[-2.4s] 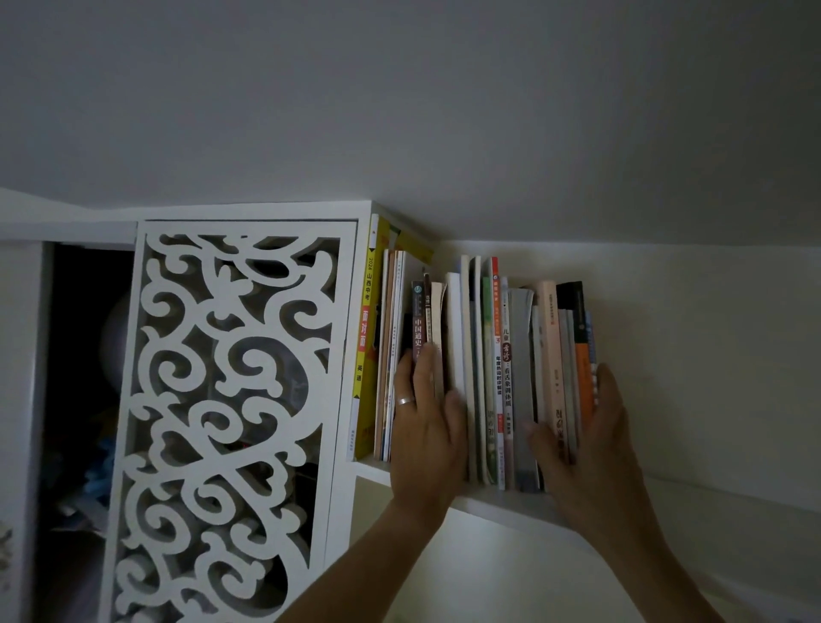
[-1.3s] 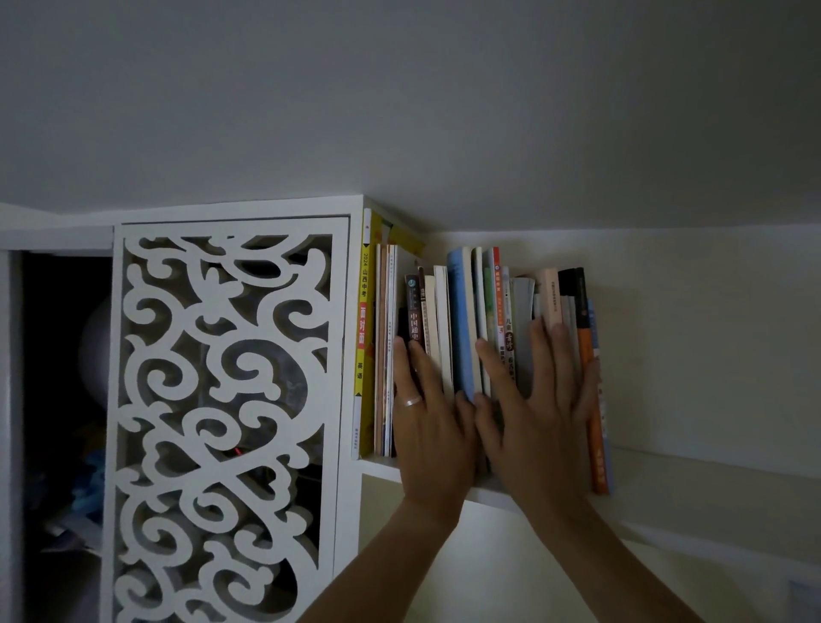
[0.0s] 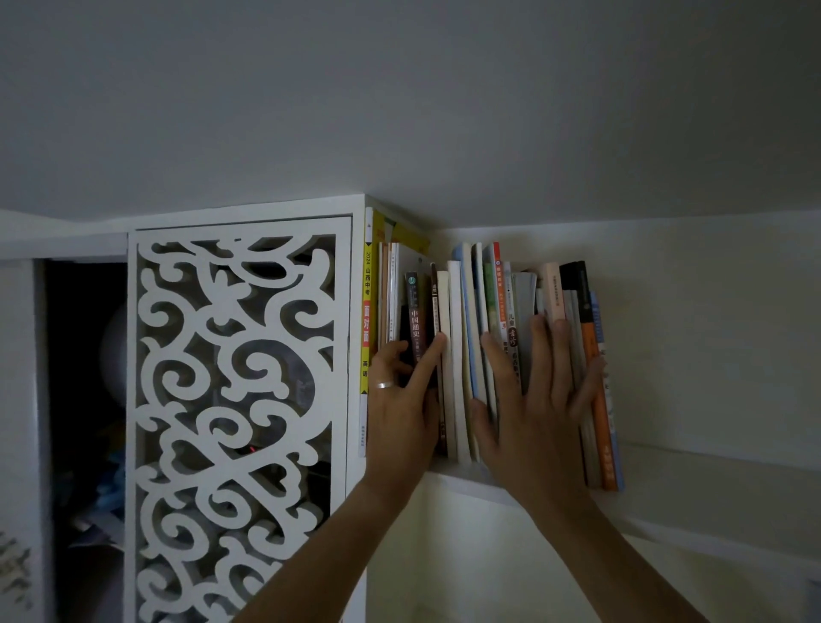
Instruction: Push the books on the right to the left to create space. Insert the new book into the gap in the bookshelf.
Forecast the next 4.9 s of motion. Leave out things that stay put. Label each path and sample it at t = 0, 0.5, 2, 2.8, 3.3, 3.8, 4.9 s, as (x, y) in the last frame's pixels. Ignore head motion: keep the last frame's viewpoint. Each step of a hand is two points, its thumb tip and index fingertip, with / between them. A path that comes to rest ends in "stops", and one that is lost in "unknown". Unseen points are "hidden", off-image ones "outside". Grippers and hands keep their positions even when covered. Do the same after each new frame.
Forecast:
pale yellow paperback: (448, 365) (448, 365) (448, 365) (463, 434) (343, 440) (346, 419) (366, 425)
cream book with red spine lettering: (460, 360) (460, 360) (467, 358) (476, 417) (345, 426) (345, 409) (364, 424)
thin blue-covered book: (471, 347) (471, 347) (471, 347) (471, 347) (471, 347) (446, 335) (445, 283)
left hand: (436, 384)/(430, 339) (435, 381)/(433, 357) (402, 363)/(439, 358) (435, 417)/(429, 398) (321, 422)/(302, 408) (329, 392)/(313, 386) (364, 372)/(354, 355)
right hand: (480, 396)/(503, 330) (481, 399)/(487, 354) (444, 404)/(472, 380) (507, 447)/(512, 407) (447, 410)/(503, 334) (462, 393)/(455, 337) (449, 403)/(468, 346)

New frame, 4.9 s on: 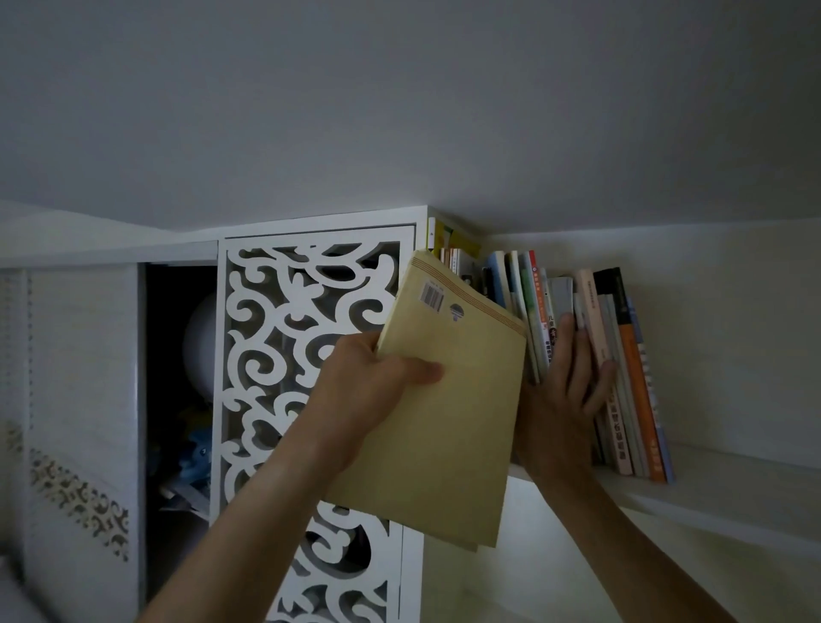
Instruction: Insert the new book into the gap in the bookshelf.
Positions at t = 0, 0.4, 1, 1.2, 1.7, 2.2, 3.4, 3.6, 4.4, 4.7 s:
pale yellow paperback: (436, 405) (451, 417) (438, 404) (423, 399) (558, 325) (702, 353) (723, 378) (725, 379) (717, 380) (747, 363)
cream book with red spine lettering: (434, 405) (448, 417) (436, 404) (420, 398) (552, 312) (653, 344) (667, 376) (689, 378) (670, 378) (670, 381)
thin blue-covered book: (499, 285) (500, 278) (513, 314) (511, 330) (505, 340) (497, 351) stops
left hand: (435, 360)/(425, 346) (448, 369)/(440, 356) (425, 367)/(411, 354) (417, 362)/(400, 350) (553, 312)/(532, 306) (708, 353)/(666, 330) (677, 383)/(635, 331) (672, 382)/(646, 330) (697, 401)/(643, 334) (684, 406)/(639, 334)
right hand: (501, 396)/(521, 344) (496, 387)/(537, 325) (531, 384)/(533, 346) (528, 382)/(526, 338) (692, 357)/(667, 340) (749, 431)/(725, 391) (785, 429)/(749, 411) (777, 428)/(745, 423) (755, 458)/(764, 462) outside

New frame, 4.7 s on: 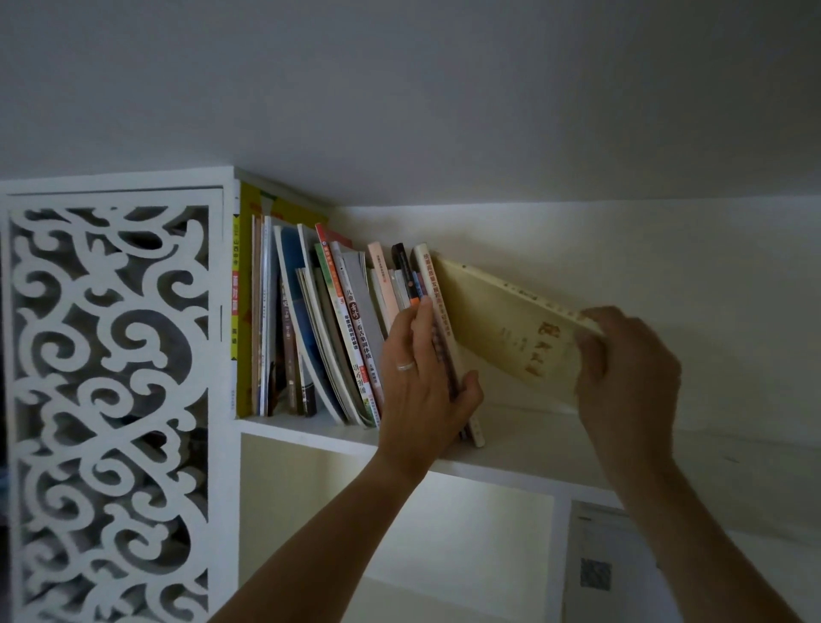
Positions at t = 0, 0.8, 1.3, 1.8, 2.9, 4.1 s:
pale yellow paperback: (513, 328) (522, 319) (476, 329) (455, 333) (466, 332) hidden
cream book with red spine lettering: (450, 347) (441, 328) (451, 331) (444, 327) (447, 307) hidden
thin blue and pink booklets: (422, 293) (422, 293) (422, 293) (422, 293) (430, 311) (437, 341)
left hand: (469, 369)/(425, 303) (534, 400)/(529, 349) (453, 341)/(435, 300) (435, 350)/(423, 303) (448, 292)/(429, 262) (463, 326)/(451, 282)
right hand: (592, 337)/(582, 323) (506, 322)/(546, 256) (493, 346)/(481, 358) (449, 372)/(455, 342) (466, 370)/(469, 373) (529, 374)/(507, 372)

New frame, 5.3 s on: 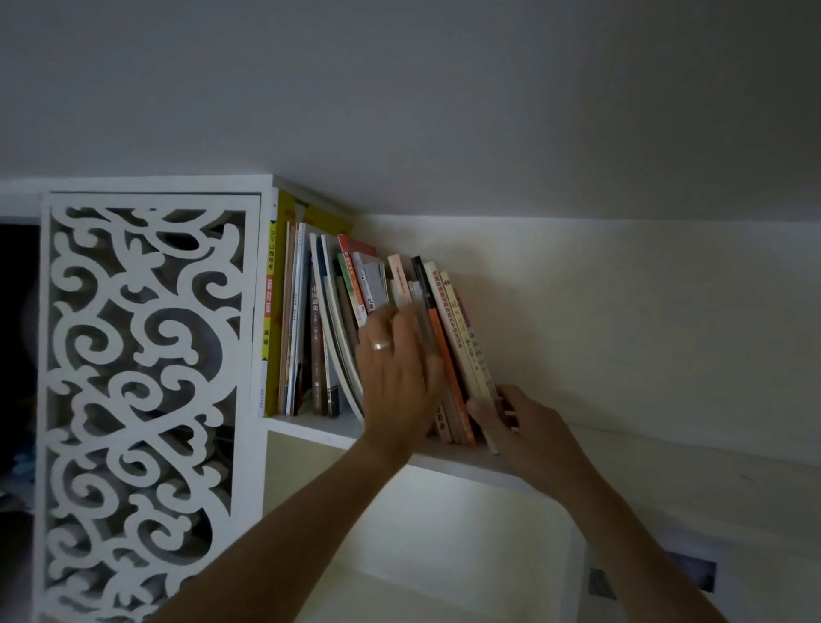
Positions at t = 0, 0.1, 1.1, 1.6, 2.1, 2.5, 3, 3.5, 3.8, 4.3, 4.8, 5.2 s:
pale yellow paperback: (471, 357) (471, 354) (483, 340) (472, 350) (459, 361) stops
cream book with red spine lettering: (460, 353) (460, 350) (475, 336) (462, 344) (448, 355) stops
thin blue and pink booklets: (485, 366) (482, 363) hidden hidden hidden hidden (484, 375) (484, 375) (484, 375) (484, 375) (484, 375) (446, 342)
pink booklets with green spines: (432, 347) (432, 347) (438, 340) (462, 385) (526, 434) (604, 298) (498, 356) (500, 367) (481, 355) (484, 361) (480, 364) (465, 334)
orange and black book: (444, 351) (444, 351) (463, 339) (435, 350) stops
left hand: (425, 340)/(420, 313) (422, 319)/(407, 276) (449, 339)/(423, 328) (461, 328)/(456, 342) (550, 485)/(567, 495) (503, 394)/(500, 365) (491, 391)/(431, 326) (479, 384)/(435, 326) (478, 383)/(433, 328) (488, 404)/(431, 325) (440, 399)/(430, 345) (431, 409)/(433, 353)
right hand: (473, 399)/(478, 387) (449, 407)/(478, 388) (474, 387)/(495, 389) (462, 395)/(479, 397) (691, 315)/(569, 383) (663, 343)/(661, 310) (512, 408)/(505, 364) (512, 424)/(511, 388) (490, 401)/(488, 372) (490, 410)/(501, 394) (492, 390)/(501, 397) (441, 353)/(465, 361)

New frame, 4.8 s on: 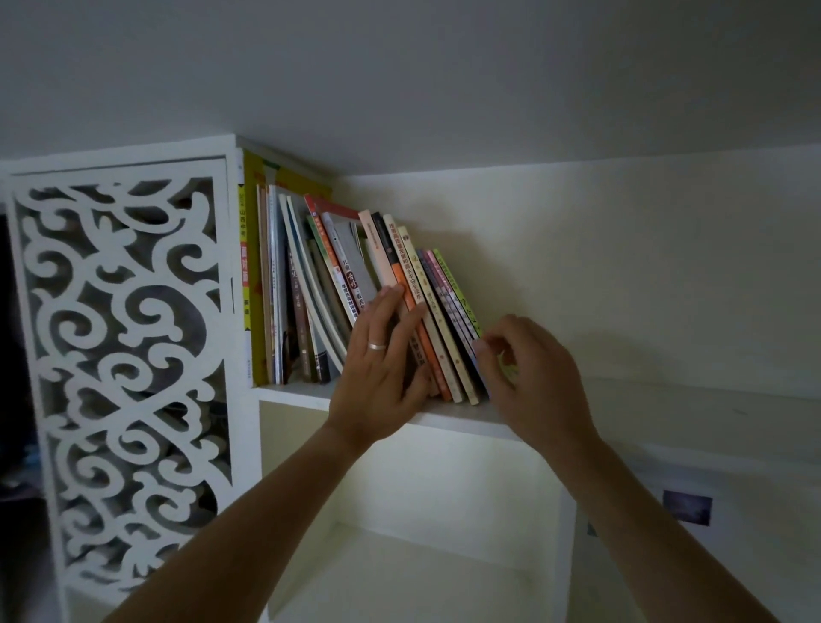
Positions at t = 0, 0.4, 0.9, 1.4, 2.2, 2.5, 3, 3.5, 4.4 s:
pale yellow paperback: (439, 316) (439, 316) (413, 288) (453, 276) (432, 293) (447, 300) (495, 326) stops
cream book with red spine lettering: (425, 311) (425, 311) (396, 283) (440, 272) (420, 283) (434, 293) (481, 328) stops
thin blue and pink booklets: (454, 321) (421, 292) (403, 288) (448, 281) (445, 295) (457, 299) (494, 308) stops
pink booklets with green spines: (464, 315) (447, 287) (453, 321) (472, 286) (470, 313) (478, 311) (501, 303) stops
teal illustrated booklet: (377, 288) (377, 288) (377, 288) (377, 288) (408, 326) (443, 223) (516, 258) (488, 309) (475, 316)
orange and black book: (412, 308) (412, 308) (395, 293) (436, 275) (409, 286) (437, 346) (453, 308) stops
peach-colored book: (400, 306) (400, 306) (385, 293) (417, 279) (397, 285) (427, 349) (437, 310) stops
left hand: (428, 355)/(415, 302) (421, 366)/(418, 310) (355, 348)/(354, 297) (364, 355)/(372, 308) (388, 285)/(398, 276) (365, 182)/(362, 187) (467, 246)/(461, 249) (463, 227)/(456, 245) (410, 319)/(401, 268)
right hand: (478, 340)/(488, 347) (424, 307)/(451, 315) (397, 325)/(433, 307) (435, 301)/(488, 281) (422, 309)/(458, 295) (440, 315)/(431, 294) (553, 283)/(561, 259) (501, 369)/(487, 325) (472, 308)/(490, 329)

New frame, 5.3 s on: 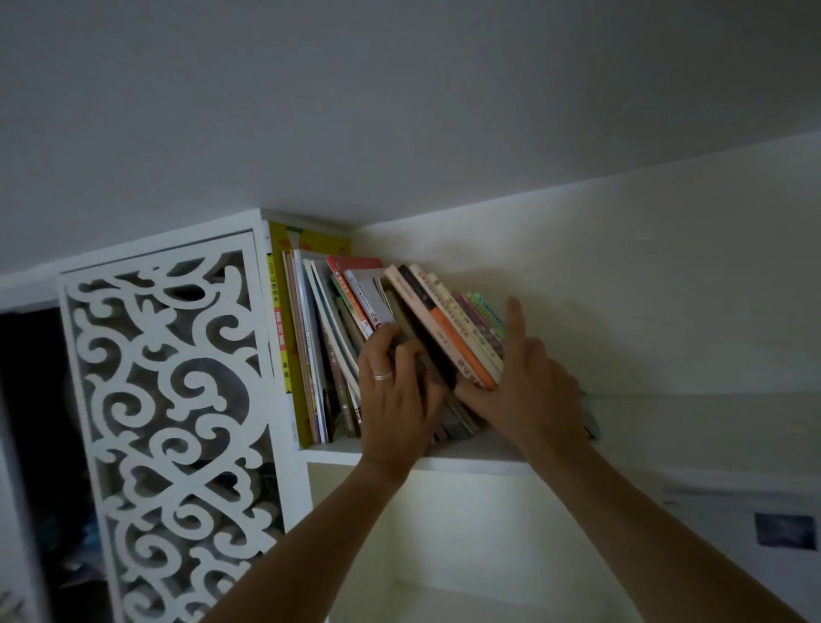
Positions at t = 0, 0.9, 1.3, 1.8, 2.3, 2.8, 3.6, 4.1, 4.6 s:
pale yellow paperback: (471, 334) (467, 336) (481, 361) (481, 361) (481, 361) (481, 361) (442, 345) (433, 349) (446, 351)
cream book with red spine lettering: (459, 331) (455, 334) (465, 358) (465, 358) (465, 358) (465, 358) (424, 342) (417, 346) (430, 348)
thin blue and pink booklets: (488, 337) (483, 340) (504, 368) (504, 368) (504, 368) (504, 368) (456, 347) (447, 348) (457, 350)
pink booklets with green spines: (500, 337) (494, 337) (516, 361) (516, 361) (516, 361) (516, 361) (470, 346) (460, 344) (471, 346)
teal illustrated booklet: (511, 337) (503, 337) (525, 358) (525, 358) (525, 358) (525, 358) (476, 341) (468, 342) (478, 343)
small white paperback: (423, 360) (445, 385) (502, 427) (472, 356) (543, 341) (521, 353) (473, 339) (465, 341) (475, 341)
orange and black book: (452, 334) (448, 337) (453, 359) (453, 359) (453, 359) (453, 359) (414, 344) (406, 347) (408, 348)
peach-colored book: (439, 334) (433, 337) (440, 360) (440, 360) (440, 360) (440, 360) (404, 345) (397, 349) (398, 350)
grey book with white spine: (391, 337) (391, 337) (391, 337) (391, 337) (391, 337) (391, 337) (371, 339) (372, 340) (378, 343)
thin blue-covered book: (339, 344) (339, 344) (339, 344) (339, 344) (339, 344) (339, 344) (326, 334) stops
left hand: (431, 367)/(422, 351) (440, 392)/(460, 386) (402, 365)/(398, 348) (409, 341)/(421, 348) (447, 392)/(426, 335) (441, 393)/(426, 337) (428, 375)/(386, 320) (402, 375)/(365, 329) (413, 379)/(367, 329)
right hand: (451, 377)/(520, 297) (459, 361)/(506, 323) (480, 361)/(491, 338) (504, 358)/(493, 329) (563, 363)/(542, 321) (503, 381)/(511, 334) (425, 419)/(463, 344) (421, 418)/(455, 337) (418, 401)/(471, 319)

